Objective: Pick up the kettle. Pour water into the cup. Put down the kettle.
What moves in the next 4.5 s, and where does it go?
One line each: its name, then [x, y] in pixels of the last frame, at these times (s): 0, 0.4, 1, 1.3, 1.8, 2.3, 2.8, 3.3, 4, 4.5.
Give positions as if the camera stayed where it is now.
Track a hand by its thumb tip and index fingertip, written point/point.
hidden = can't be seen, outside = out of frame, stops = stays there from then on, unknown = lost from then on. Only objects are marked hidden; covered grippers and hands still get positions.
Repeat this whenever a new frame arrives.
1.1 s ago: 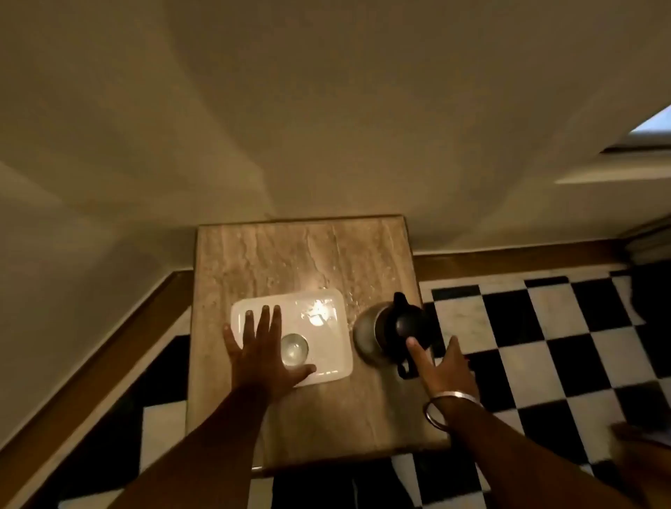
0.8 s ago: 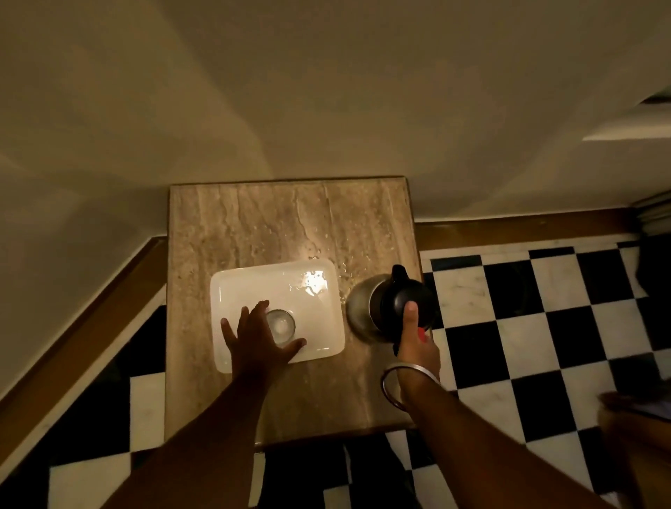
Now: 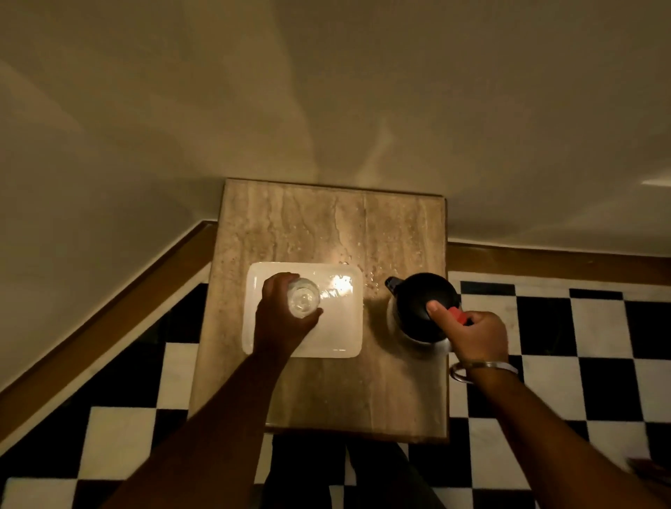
clear glass cup: [302, 299] [307, 297] [254, 325] [205, 357] hidden hidden hidden hidden [274, 328] [291, 266]
steel kettle with black lid: [421, 311] [470, 336] hidden hidden hidden hidden hidden hidden hidden [455, 370]
left hand: [324, 313]/[296, 277] [338, 318]/[302, 255] [324, 357]/[260, 224] [310, 371]/[208, 206] unknown
right hand: [427, 305]/[451, 336] [484, 328]/[534, 344] unknown

